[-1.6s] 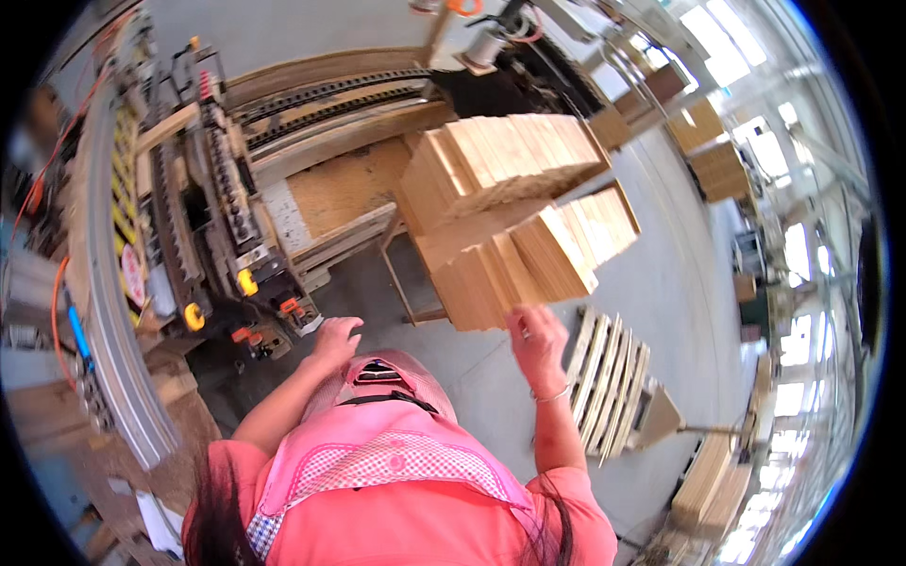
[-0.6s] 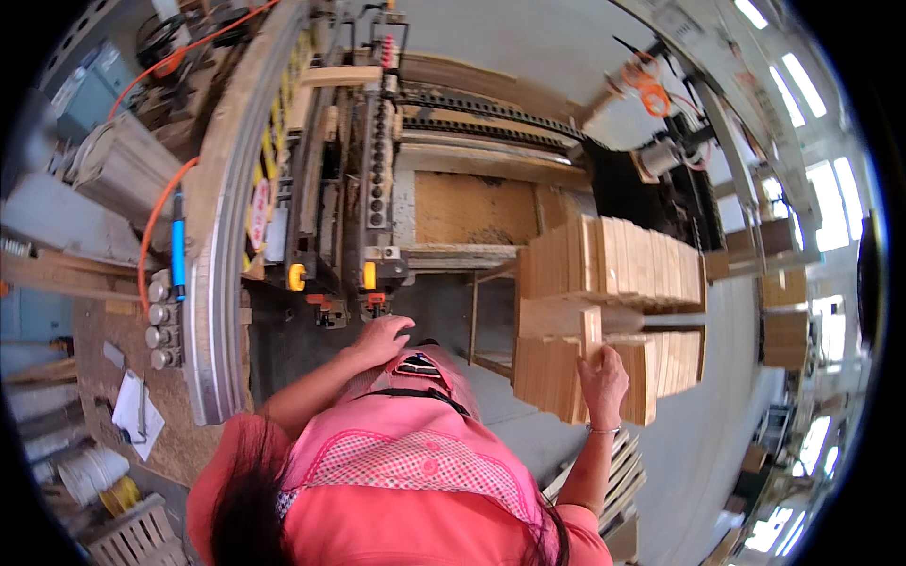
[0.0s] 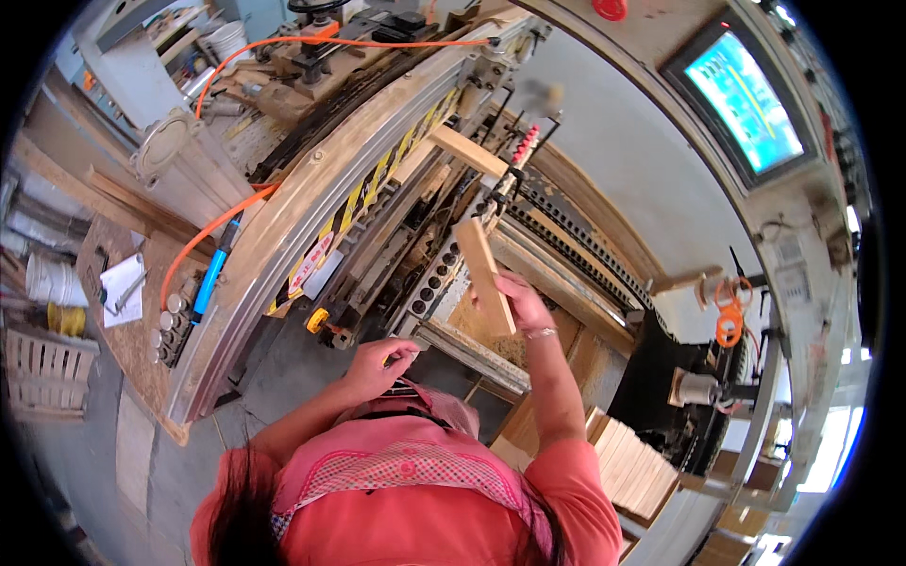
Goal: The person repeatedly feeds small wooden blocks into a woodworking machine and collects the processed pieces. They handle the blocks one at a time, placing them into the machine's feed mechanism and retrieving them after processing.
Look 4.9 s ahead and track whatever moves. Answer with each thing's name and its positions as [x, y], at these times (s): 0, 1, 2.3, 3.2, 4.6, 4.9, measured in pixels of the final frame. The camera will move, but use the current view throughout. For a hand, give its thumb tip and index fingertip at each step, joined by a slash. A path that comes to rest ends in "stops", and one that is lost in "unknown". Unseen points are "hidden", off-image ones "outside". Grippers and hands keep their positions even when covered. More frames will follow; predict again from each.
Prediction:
small wooden block: [469, 151] [457, 148] [414, 307] [382, 326] stops
small wooden block: [484, 277] [465, 140] [437, 299] [462, 147] stops
left hand: [410, 358]/[416, 347] [412, 341]/[415, 330] [428, 281]/[432, 267] [375, 308]/[391, 316] [391, 327]/[389, 324] [391, 328]/[391, 325]
right hand: [497, 274]/[476, 276] [471, 166]/[483, 154] [431, 325]/[435, 302] [470, 161]/[480, 150] [463, 166]/[478, 153] [463, 165]/[478, 156]

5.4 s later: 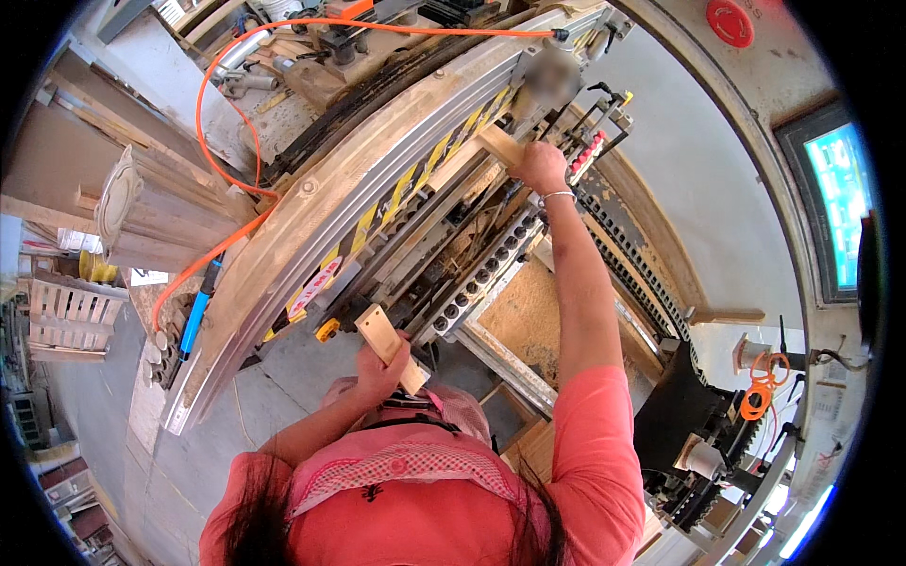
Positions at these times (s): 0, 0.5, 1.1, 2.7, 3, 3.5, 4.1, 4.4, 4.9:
small wooden block: [391, 348] [396, 346] [401, 348] [255, 256] [277, 249] [270, 252] hidden hidden hidden
small wooden block: [507, 150] [507, 149] [507, 150] hidden hidden [535, 173] [514, 154] [508, 148] [512, 141]
left hand: [405, 348]/[403, 343] [412, 350]/[407, 339] [417, 354]/[411, 340] [254, 258]/[251, 248] [277, 250]/[270, 244] [267, 247]/[282, 242] [386, 364]/[382, 339] [407, 359]/[405, 335] [402, 361]/[400, 340]
right hand: [511, 172]/[528, 163] [512, 170]/[530, 160] [514, 171]/[533, 162] [542, 300]/[554, 285] [548, 353]/[559, 341] [540, 342]/[548, 335] [522, 176]/[540, 159] [512, 171]/[534, 159] [519, 164]/[538, 157]

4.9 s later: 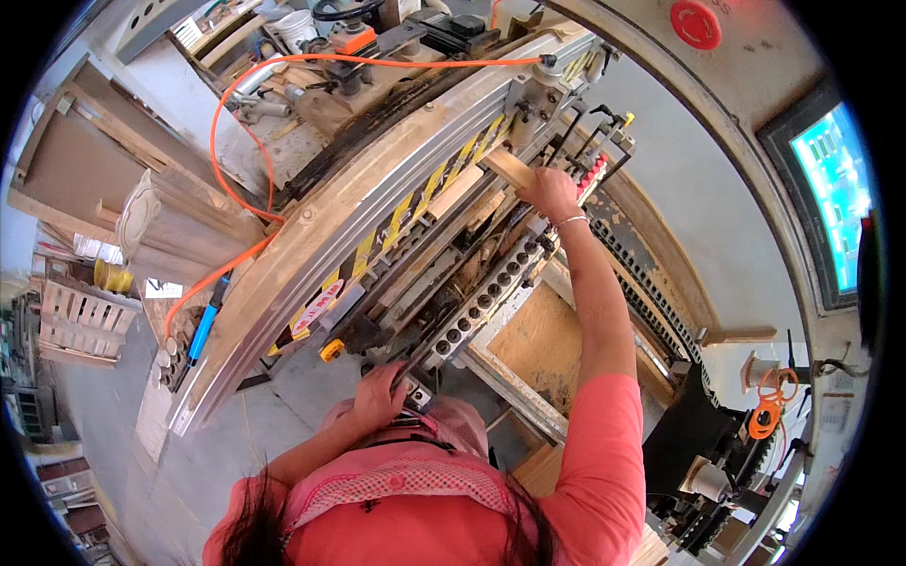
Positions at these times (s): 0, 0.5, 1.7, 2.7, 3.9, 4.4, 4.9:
small wooden block: hidden hidden hidden hidden outside [459, 430] [485, 342]
left hand: [405, 385]/[404, 364] [405, 385]/[404, 364] [407, 387]/[404, 363] [408, 380]/[408, 351] [414, 361]/[416, 327] [393, 387]/[392, 348] [380, 391]/[373, 351]
right hand: [521, 194]/[540, 186] [514, 191]/[537, 184] [514, 187]/[536, 183] [510, 194]/[531, 176] outside [475, 454]/[446, 437] [489, 355]/[464, 346]

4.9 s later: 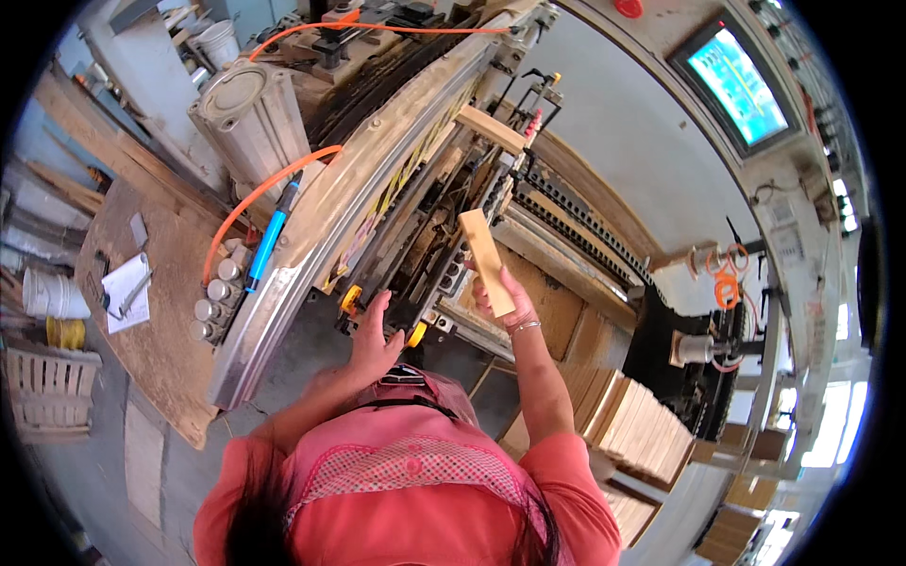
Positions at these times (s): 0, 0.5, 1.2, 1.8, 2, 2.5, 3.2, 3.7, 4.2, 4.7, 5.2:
small wooden block: [491, 129] [491, 129] [482, 182] [440, 245] [435, 274] stops
small wooden block: [487, 262] [501, 129] [493, 177] [472, 178] [487, 131] [477, 129] stops
left hand: [402, 335]/[388, 296] [436, 305]/[419, 269] [459, 256]/[444, 235] [445, 241]/[437, 232] [442, 275]/[432, 261] [438, 287]/[428, 271] stops
right hand: [496, 269]/[467, 273] [507, 157]/[525, 141] [505, 208]/[513, 192] [485, 207]/[496, 193] [497, 152]/[510, 142] [486, 149]/[501, 135] [481, 144]/[496, 135] [477, 145]/[491, 137] [478, 144]/[491, 131] stops

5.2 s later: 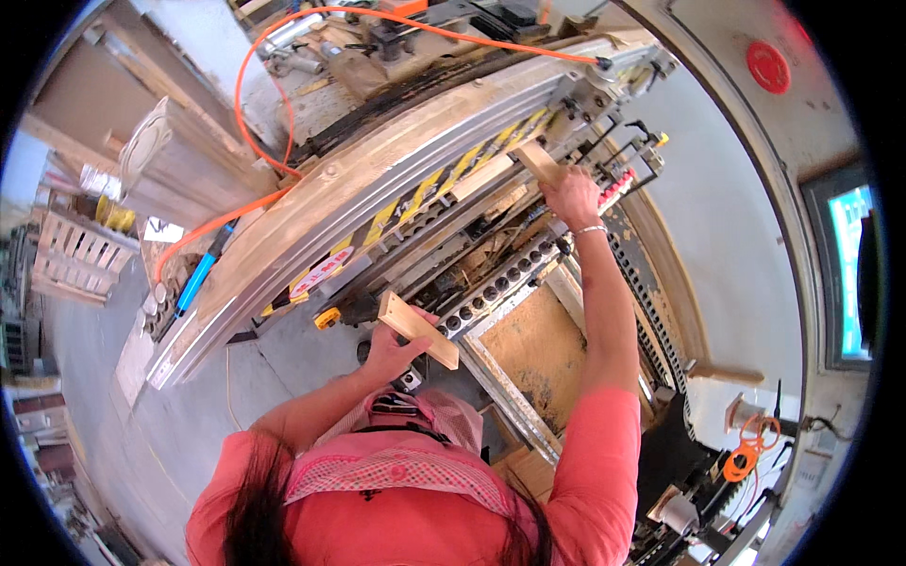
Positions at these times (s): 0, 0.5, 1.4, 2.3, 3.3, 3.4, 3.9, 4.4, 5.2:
small wooden block: [419, 330] [376, 344] [270, 252] [297, 231] [294, 233] [291, 232] hidden hidden hidden
small wooden block: [542, 166] [546, 167] [576, 202] [576, 202] [576, 202] [576, 202] [548, 170] [536, 170] [537, 171]
left hand: [428, 341]/[426, 319] [379, 345]/[376, 324] [262, 251]/[266, 247] [281, 219]/[278, 216] [272, 216]/[265, 212] [280, 240]/[275, 234] [401, 369]/[400, 341] stops
right hand: [543, 187]/[562, 176] [547, 184]/[567, 176] [545, 255]/[559, 235] [498, 407]/[513, 398] [526, 380]/[536, 374] [535, 351]/[548, 345] [552, 189]/[572, 180] [541, 193]/[558, 189] [543, 202]/[562, 192]

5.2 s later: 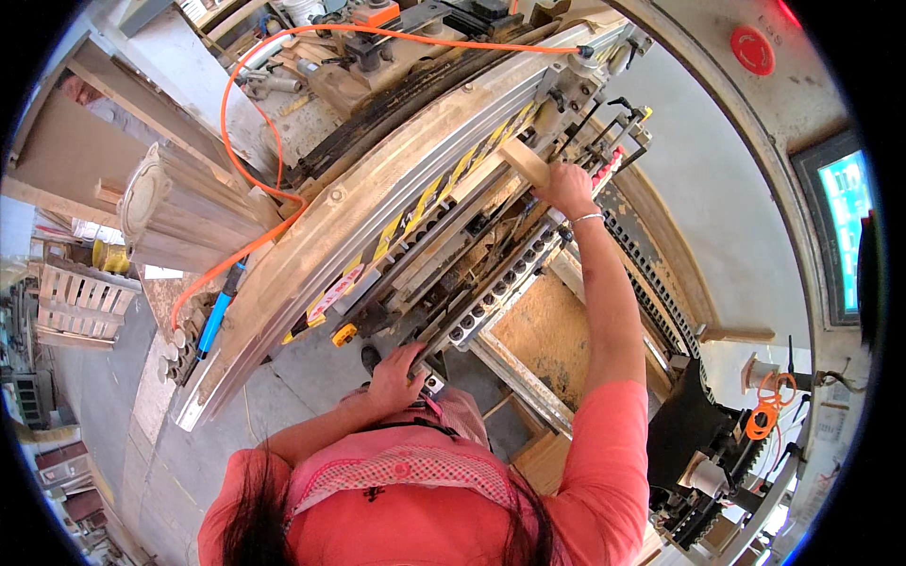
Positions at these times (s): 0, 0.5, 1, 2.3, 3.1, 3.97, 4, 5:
small wooden block: [528, 163] [527, 163] [525, 162] [519, 161] [542, 177] stops
left hand: [424, 375]/[421, 346] [423, 375]/[422, 345] [423, 375]/[422, 344] [421, 374]/[419, 344] [423, 362]/[429, 332] [419, 338]/[429, 306] [419, 338]/[430, 307] [425, 353]/[435, 324]
right hand: [538, 192]/[555, 180] [540, 191]/[553, 181] [534, 188]/[550, 179] [527, 186]/[543, 178] [523, 283]/[539, 277] outside outside [526, 507]/[553, 507]

